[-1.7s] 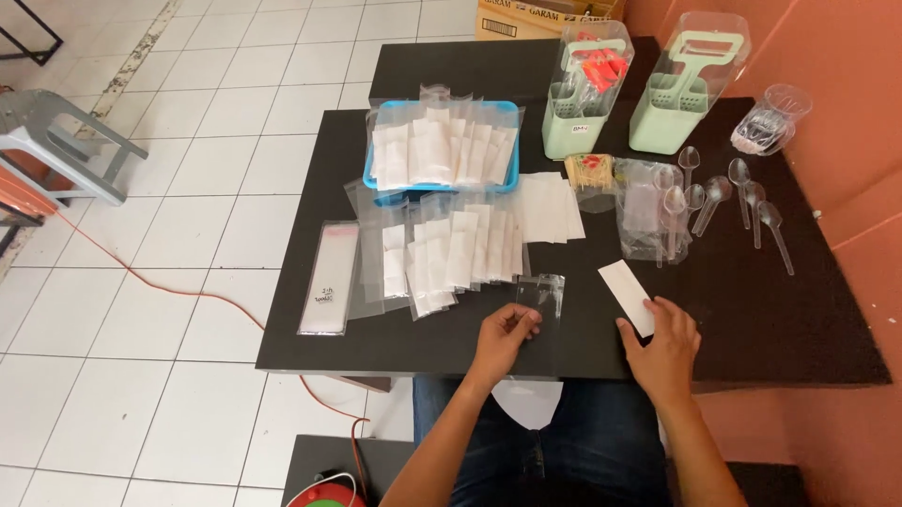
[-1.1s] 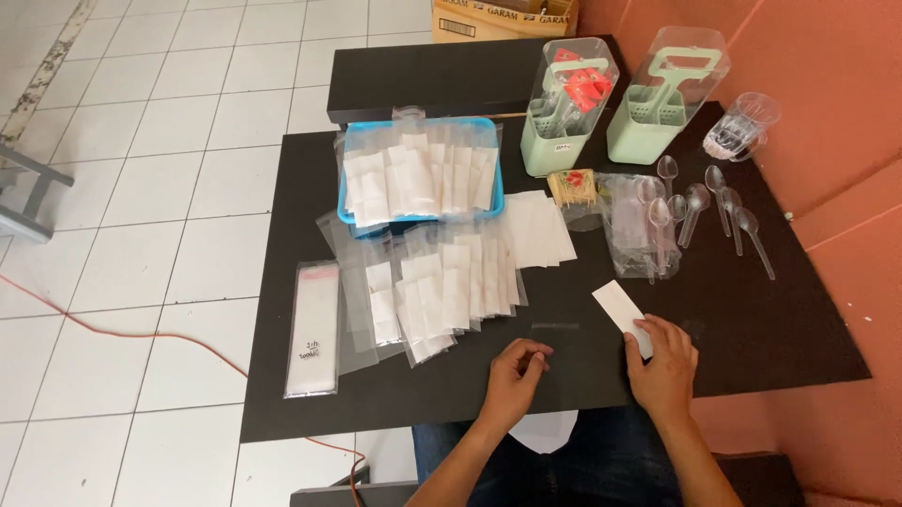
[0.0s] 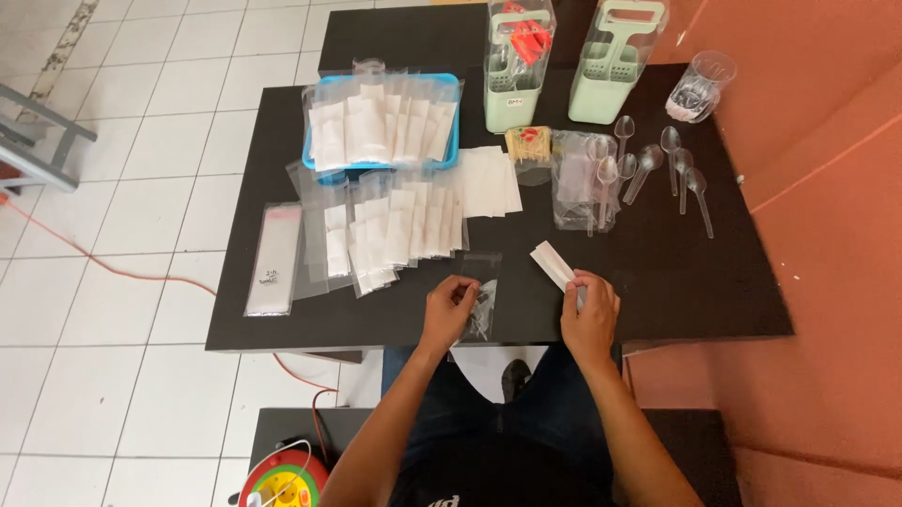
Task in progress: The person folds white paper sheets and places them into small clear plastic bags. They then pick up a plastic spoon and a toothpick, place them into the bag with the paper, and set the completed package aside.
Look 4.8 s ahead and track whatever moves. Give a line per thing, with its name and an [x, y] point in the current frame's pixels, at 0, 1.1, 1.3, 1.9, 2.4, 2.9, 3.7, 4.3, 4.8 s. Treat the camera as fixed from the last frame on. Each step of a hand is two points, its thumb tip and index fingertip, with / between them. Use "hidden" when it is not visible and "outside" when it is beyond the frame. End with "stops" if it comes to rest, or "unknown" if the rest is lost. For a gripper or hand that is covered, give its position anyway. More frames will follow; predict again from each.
white paper sheet: [558, 270] [574, 270] [571, 269] [491, 281] [486, 280] [485, 283] [496, 281] stops
small clear plastic bag: [479, 297] [316, 238] [317, 235] hidden hidden hidden hidden hidden hidden
left hand: [474, 286]/[479, 285] [334, 228]/[314, 212] [337, 230]/[310, 213] [500, 283]/[493, 281] [483, 277]/[484, 281] [487, 281]/[482, 274] [479, 269]/[477, 270] [480, 271]/[469, 261] [486, 272]/[481, 272]
right hand: [571, 285]/[574, 287] [588, 286]/[591, 288] [591, 285]/[592, 285] [519, 283]/[518, 283] [510, 277]/[521, 258] [508, 280]/[505, 271] [521, 275]/[524, 280] [501, 296]/[507, 290] [524, 270]/[533, 259]

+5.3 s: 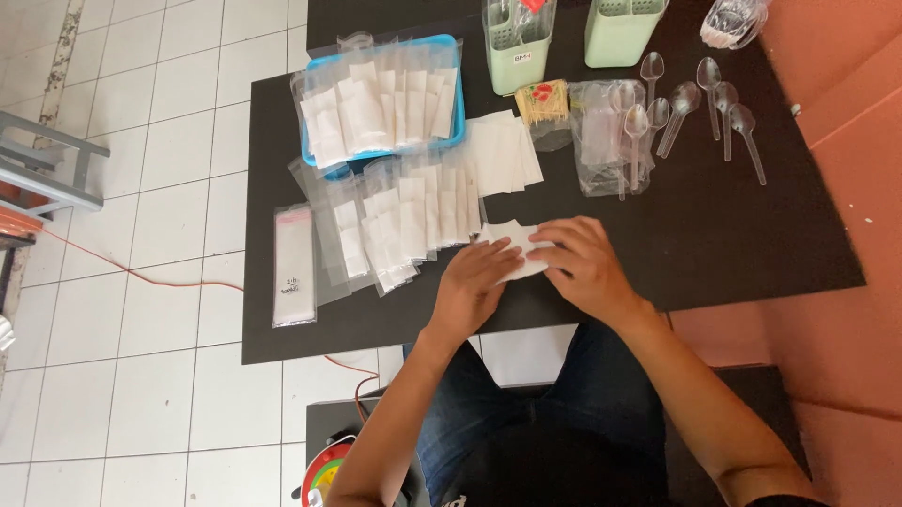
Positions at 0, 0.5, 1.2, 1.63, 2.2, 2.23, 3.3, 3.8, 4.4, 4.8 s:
white paper sheet: [513, 251] [517, 274] [518, 274] [522, 282] [523, 279] stops
left hand: [505, 272]/[525, 260] [523, 324]/[516, 275] [519, 312]/[495, 263] [511, 330]/[518, 301] [500, 303]/[491, 308] [499, 301]/[489, 307] [506, 302]/[496, 288] [548, 342]/[538, 296] [541, 344]/[537, 294] [520, 341]/[508, 293]
right hand: [540, 258]/[529, 256] [535, 313]/[525, 300] [519, 313]/[518, 267] [536, 328]/[523, 300] [541, 300]/[548, 305] [541, 299]/[549, 304] [543, 284]/[560, 290] [543, 282]/[558, 281] [531, 325]/[532, 282] [541, 321]/[547, 278]

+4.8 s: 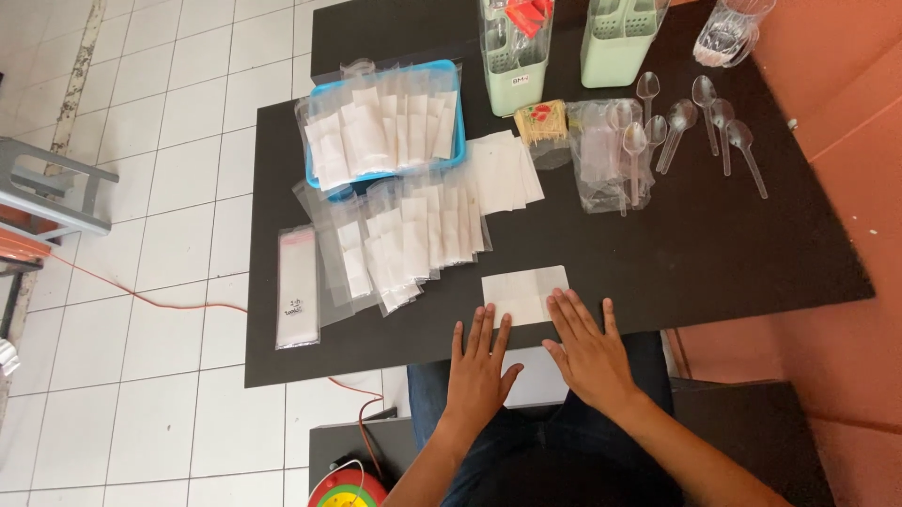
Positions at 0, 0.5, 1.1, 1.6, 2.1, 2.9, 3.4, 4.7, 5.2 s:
white paper sheet: [526, 296] [526, 297] [533, 323] [532, 313] stops
left hand: [523, 364]/[510, 315] [524, 357]/[509, 312] [513, 349]/[515, 334] [506, 319]/[487, 330] [499, 315]/[484, 333] [564, 357]/[552, 310] [554, 368]/[539, 313] [526, 362]/[495, 308] [526, 363]/[495, 310]
right hand: [545, 343]/[549, 299] [527, 350]/[526, 308] [547, 343]/[541, 334] [553, 312]/[568, 319] [558, 309]/[580, 319] [557, 306]/[581, 320] [551, 310]/[570, 277] [551, 339]/[558, 294] [521, 344]/[529, 295]

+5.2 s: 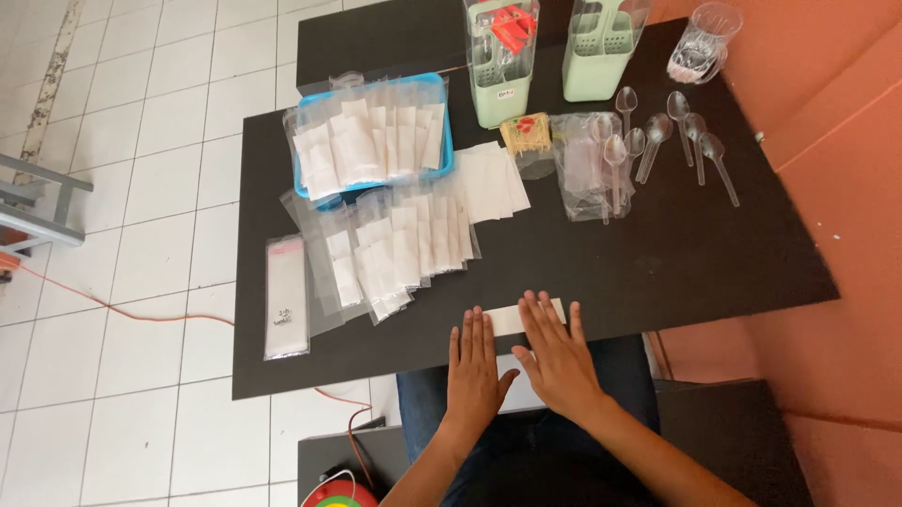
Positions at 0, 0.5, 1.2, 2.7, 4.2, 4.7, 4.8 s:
white paper sheet: [519, 318] [518, 318] [525, 317] [526, 306] [532, 295] [544, 280] [547, 274]
small clear plastic bag: hidden hidden hidden [409, 319] [478, 305] stops
left hand: [517, 368]/[487, 316] [521, 362]/[482, 315] [487, 359]/[466, 320] [408, 295]/[405, 263] [484, 283]/[483, 281] stops
right hand: [514, 349]/[520, 301] [518, 350]/[517, 307] [529, 347]/[527, 306] [526, 326]/[525, 295] [535, 302]/[540, 285] [547, 288]/[549, 252] [549, 281]/[551, 252]

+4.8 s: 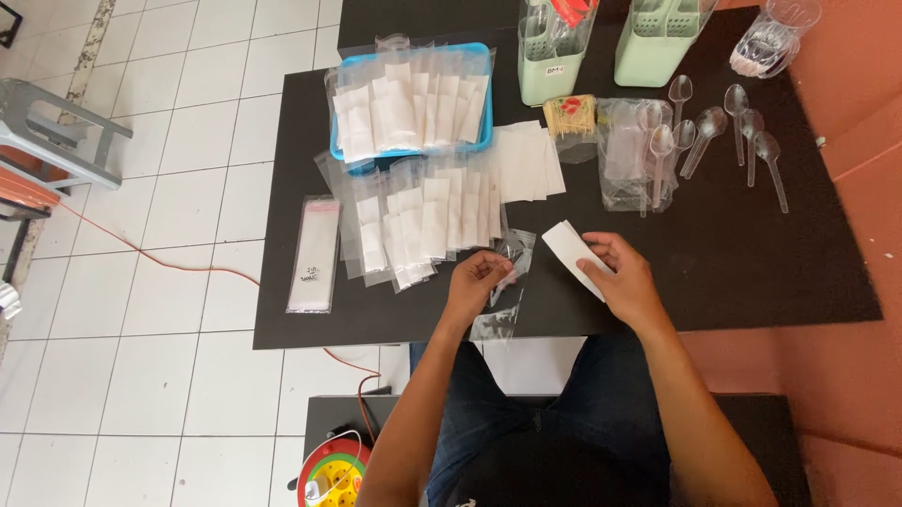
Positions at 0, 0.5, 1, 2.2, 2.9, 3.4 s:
white paper sheet: [579, 259] [566, 257] [548, 265] [527, 281] [529, 287] [520, 293]
small clear plastic bag: [503, 286] [509, 292] [509, 295] [496, 309] [501, 308] [505, 304]
left hand: [508, 265]/[508, 261] [522, 278]/[521, 273] [523, 284]/[524, 276] [523, 291]/[524, 283] [523, 279]/[523, 283] [520, 272]/[524, 279]
right hand: [581, 266]/[586, 237] [574, 251]/[564, 245] [550, 261]/[548, 259] [531, 279]/[525, 254] [540, 276]/[529, 248] [540, 277]/[532, 244]

